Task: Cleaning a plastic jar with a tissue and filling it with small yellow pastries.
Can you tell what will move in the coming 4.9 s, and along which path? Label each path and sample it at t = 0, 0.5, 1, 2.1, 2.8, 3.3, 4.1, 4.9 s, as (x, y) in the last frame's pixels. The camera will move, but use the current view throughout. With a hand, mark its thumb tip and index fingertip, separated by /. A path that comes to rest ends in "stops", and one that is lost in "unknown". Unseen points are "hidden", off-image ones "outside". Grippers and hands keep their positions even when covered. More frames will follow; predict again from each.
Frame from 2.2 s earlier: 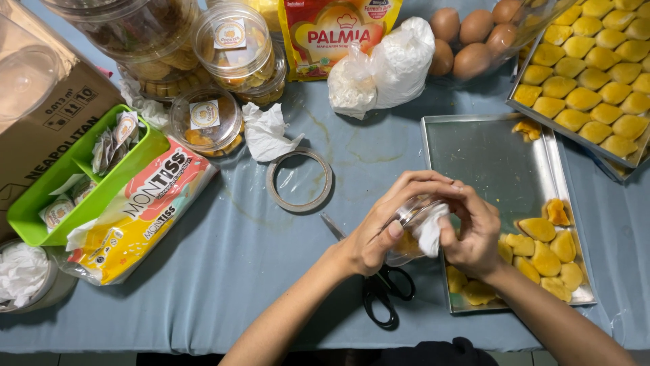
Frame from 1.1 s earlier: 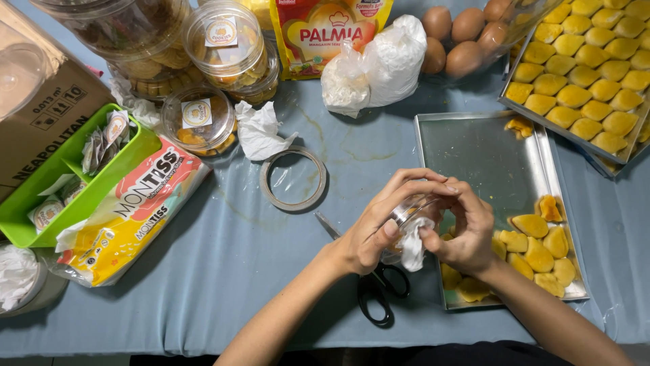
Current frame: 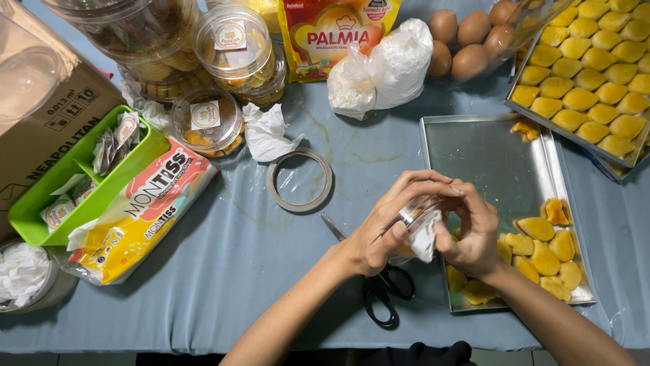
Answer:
clear round plastic jar lid: (417, 221) (416, 221) (415, 221) (416, 221) (412, 223) (416, 222) (421, 207) (419, 209)
crumpled white tissue: (426, 235) (431, 233) (432, 235) (431, 235) (415, 254) (409, 262) (418, 236) (412, 241)
left hand: (405, 231)/(455, 188) (406, 235)/(454, 188) (405, 232)/(450, 189) (403, 234)/(452, 189) (376, 219)/(441, 182) (405, 205)/(440, 172) (427, 199)/(431, 168) (429, 203)/(422, 176)
right hand: (434, 221)/(439, 201) (435, 217)/(435, 198) (432, 216)/(429, 198) (431, 216)/(430, 196) (418, 236)/(427, 192) (417, 241)/(447, 177) (427, 219)/(449, 163) (423, 224)/(444, 170)

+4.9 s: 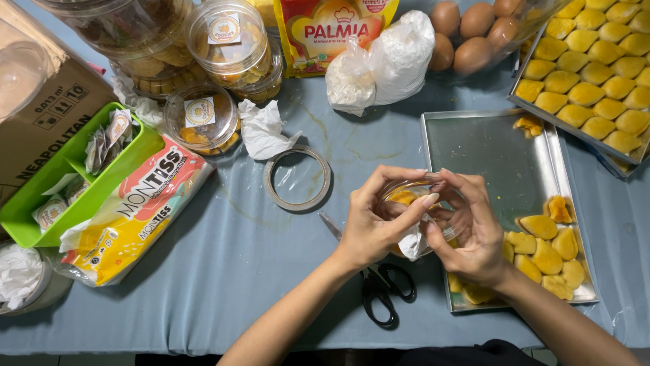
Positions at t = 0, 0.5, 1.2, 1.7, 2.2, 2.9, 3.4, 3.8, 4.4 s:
crumpled white tissue: (412, 241) (421, 230) (427, 231) (429, 231) (419, 239) (419, 235) (424, 224) (418, 235) (414, 239)
left hand: (429, 202)/(423, 174) (416, 193)/(424, 166) (418, 199)/(424, 162) (417, 201)/(426, 165) (420, 205)/(424, 175) (416, 206)/(420, 173) (410, 198)/(422, 159) (418, 202)/(420, 167) (419, 201)/(417, 172)
right hand: (423, 223)/(446, 168) (429, 214)/(445, 160) (432, 218)/(442, 159) (433, 218)/(444, 161) (426, 223)/(442, 171) (426, 221)/(439, 167) (429, 213)/(437, 155) (425, 220)/(439, 162) (419, 224)/(432, 167)

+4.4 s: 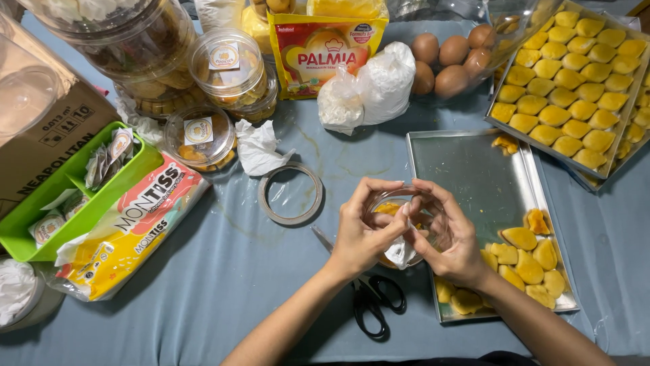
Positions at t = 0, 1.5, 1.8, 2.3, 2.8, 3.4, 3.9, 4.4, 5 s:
clear round plastic jar lid: (404, 218) (422, 218) (421, 220) (413, 225) (415, 226) (418, 225) (422, 224) (418, 223) (412, 227)
crumpled white tissue: (400, 249) (406, 237) (413, 233) (419, 218) (411, 220) (432, 212) (406, 246) (399, 250) (425, 217)
left hand: (404, 212)/(401, 185) (396, 223)/(417, 182) (423, 248)/(421, 185) (430, 237)/(417, 188) (410, 216)/(419, 189) (438, 253)/(424, 189) (445, 276)/(424, 190) (392, 278)/(423, 192) (377, 250)/(417, 193)
right hand: (405, 234)/(415, 181) (410, 223)/(423, 180) (420, 214)/(431, 187) (436, 206)/(429, 192) (427, 211)/(430, 191) (438, 206)/(433, 196) (400, 246)/(432, 194) (393, 248)/(425, 194) (430, 214)/(425, 201)

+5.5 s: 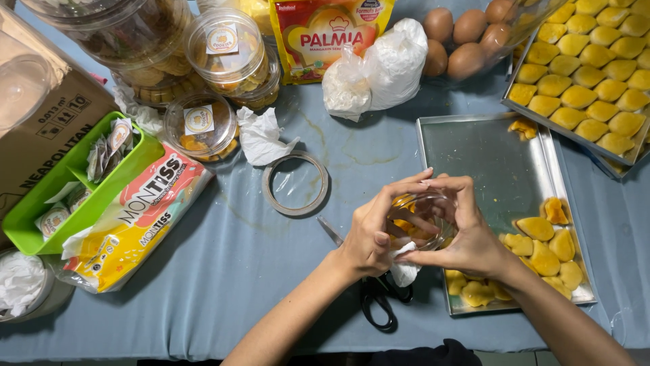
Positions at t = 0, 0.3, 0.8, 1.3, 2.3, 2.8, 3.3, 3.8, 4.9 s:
clear round plastic jar lid: (419, 220) (418, 221) (407, 217) (405, 216) (424, 223) (418, 221) (406, 229) (405, 224) (340, 171)
crumpled white tissue: (404, 264) (424, 219) (405, 247) (423, 237) (406, 242) (447, 199) (397, 277) (420, 292) (391, 295)
left hand: (376, 244)/(431, 189) (373, 223)/(424, 186) (337, 195)/(408, 180) (329, 179)/(398, 173) (404, 298)/(419, 205) (427, 301)/(429, 202) (355, 266)/(389, 189) (322, 219)/(397, 191) (257, 172)/(316, 149)
right hand: (399, 259)/(428, 183) (427, 216)/(431, 188) (403, 243)/(414, 175) (422, 231)/(412, 173) (405, 236)/(426, 189) (461, 191)/(426, 187) (397, 270)/(421, 170) (412, 282)/(444, 186) (391, 341)/(401, 290)

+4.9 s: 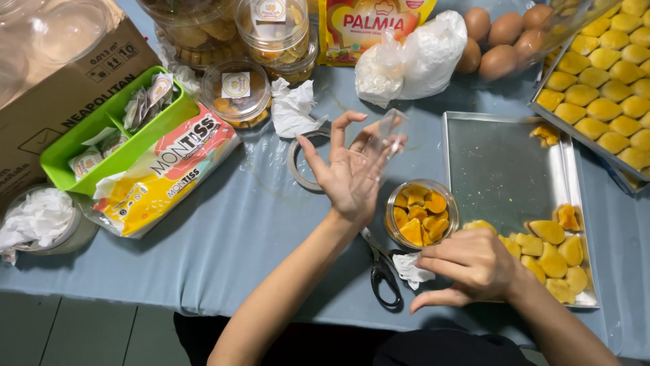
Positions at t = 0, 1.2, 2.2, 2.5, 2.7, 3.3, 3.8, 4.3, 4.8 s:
clear round plastic jar lid: (378, 145) (420, 181) (427, 212) (415, 207) (423, 211) (434, 211) (426, 213) (418, 203) (430, 207)
crumpled white tissue: (411, 268) (477, 237) (436, 188) (425, 225) (425, 223) (441, 194) (434, 200) (427, 218) (436, 176)
left hand: (299, 138)/(359, 122) (400, 159)/(432, 119) (426, 221)/(444, 174) (412, 213)/(432, 169) (422, 223)/(443, 179) (443, 240)/(447, 174) (436, 248)/(446, 174) (447, 232)/(425, 165) (457, 253)/(426, 176)
right hand: (407, 311)/(422, 264) (480, 244)/(471, 223) (444, 263)/(438, 196) (450, 284)/(428, 237) (448, 291)/(422, 236) (430, 285)/(435, 208) (432, 285)/(428, 220) (464, 282)/(441, 238) (452, 248)/(435, 193)

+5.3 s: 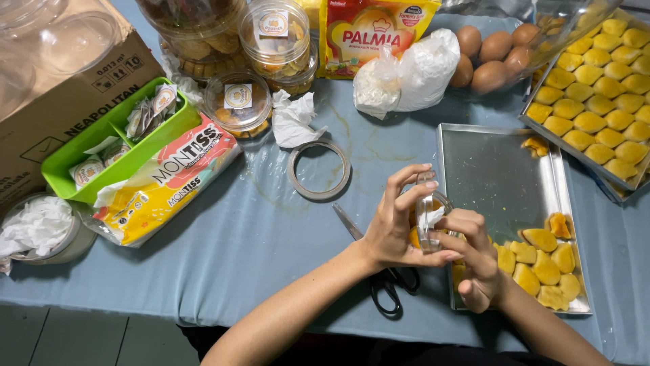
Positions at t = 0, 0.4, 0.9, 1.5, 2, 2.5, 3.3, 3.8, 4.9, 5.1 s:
clear round plastic jar lid: (429, 211) (433, 209) (431, 206) (437, 204) (438, 212) (441, 215) (424, 220) (425, 218) (413, 203) (412, 202)
crumpled white tissue: (433, 218) (438, 219) (441, 214) (439, 224) (441, 229) (443, 235) (420, 235) (426, 195) (419, 225) (418, 223)
left hand: (456, 256)/(432, 188) (459, 246)/(443, 192) (459, 239)/(452, 187) (461, 236)/(428, 167) (467, 250)/(440, 179) (466, 258)/(436, 176) (434, 266)/(428, 181) (451, 265)/(424, 179) (437, 231)/(413, 163) (434, 230)/(412, 164)
right hand: (467, 289)/(431, 238) (440, 251)/(428, 214) (440, 240)/(443, 211) (456, 235)/(455, 242) (480, 248)/(425, 209) (541, 235)/(451, 253) (457, 315)/(422, 261) (472, 264)/(435, 219) (459, 294)/(428, 243) (455, 294)/(426, 243)

